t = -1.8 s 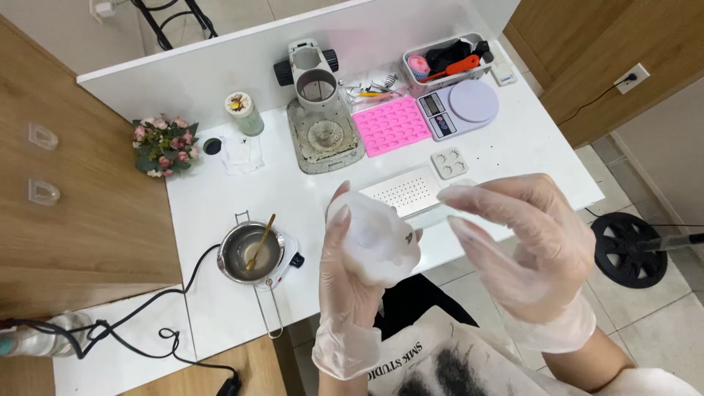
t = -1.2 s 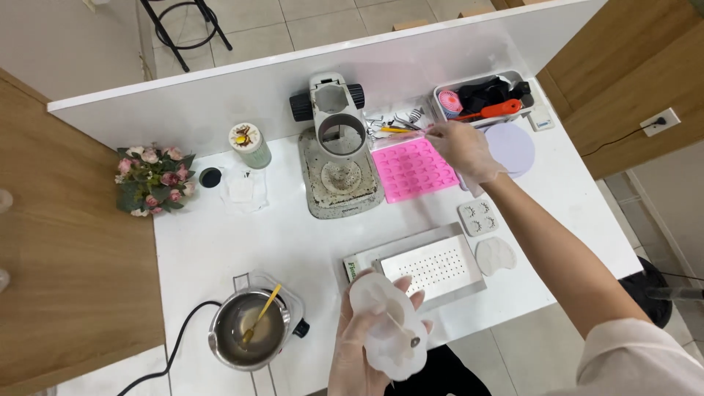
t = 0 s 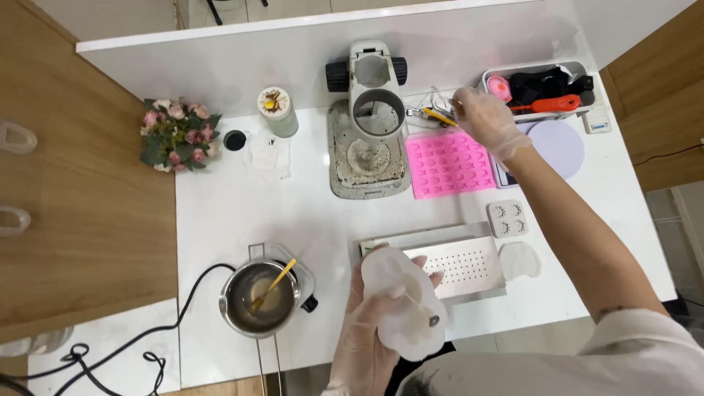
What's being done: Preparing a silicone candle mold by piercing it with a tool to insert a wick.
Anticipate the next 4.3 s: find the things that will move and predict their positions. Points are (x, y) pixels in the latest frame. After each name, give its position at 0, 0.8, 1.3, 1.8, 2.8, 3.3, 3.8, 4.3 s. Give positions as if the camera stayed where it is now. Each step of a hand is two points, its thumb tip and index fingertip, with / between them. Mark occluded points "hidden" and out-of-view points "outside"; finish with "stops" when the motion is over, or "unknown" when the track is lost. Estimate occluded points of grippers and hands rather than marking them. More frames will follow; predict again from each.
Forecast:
translucent white silicone mold: (405, 303) outside outside outside (465, 391) outside outside outside
awl with wooden handle: (451, 106) (625, 324) (591, 389) (594, 381) (543, 287) (559, 331) (558, 338) (564, 334)
candle wick with metal tab: (422, 309) outside outside outside outside outside outside outside
left hand: (397, 287)/(383, 241) outside/(421, 345) outside/(419, 344) (452, 395)/(426, 330) (473, 383)/(443, 321) outside/(444, 347) (440, 395)/(413, 351) (427, 380)/(405, 342)
right hand: (456, 108)/(458, 99) (638, 330)/(618, 319) (587, 379)/(576, 374) (594, 369)/(576, 360) (556, 331)/(556, 335) (543, 322)/(548, 327) (539, 330)/(544, 331) (546, 329)/(551, 330)

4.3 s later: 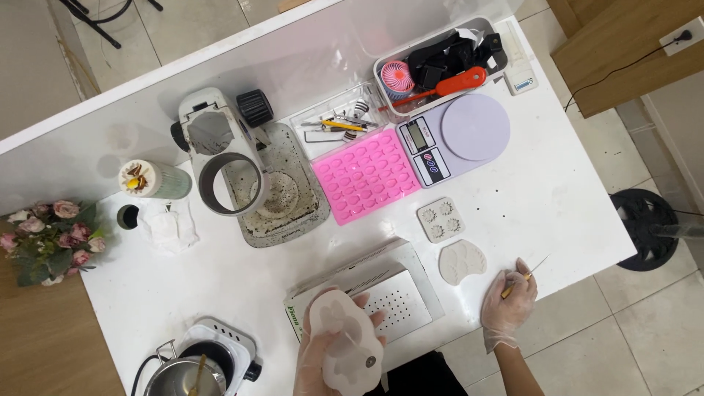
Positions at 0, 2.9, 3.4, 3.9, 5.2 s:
translucent white silicone mold: (345, 342) outside outside outside (414, 330)
awl with wooden handle: (519, 282) hidden hidden hidden (448, 258)
candle wick with metal tab: (361, 351) outside outside outside (417, 327)
left hand: (338, 317)/(335, 287) outside/(509, 390) outside outside/(442, 391) (407, 334)/(397, 320)

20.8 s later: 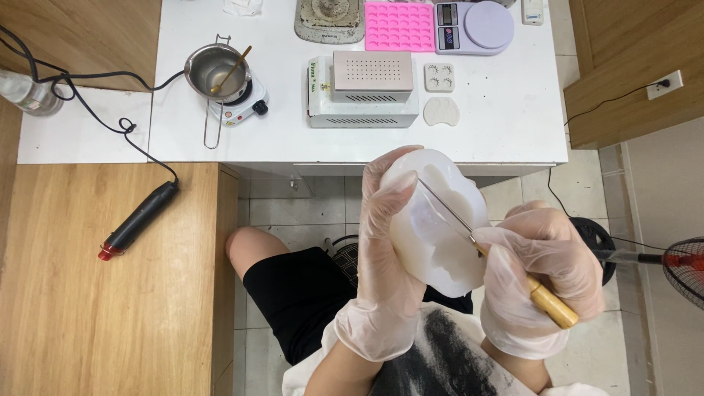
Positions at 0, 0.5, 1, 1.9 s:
translucent white silicone mold: (438, 222) (437, 221) (435, 220) (419, 211)
awl with wooden handle: (498, 259) (495, 259) (490, 257) (481, 246)
left hand: (403, 188)/(408, 152) (406, 188)/(409, 151) (406, 188)/(409, 152) (441, 209)/(401, 169)
right hand: (484, 232)/(508, 254) (461, 233)/(495, 247) (454, 229)/(492, 251) (460, 243)/(484, 217)

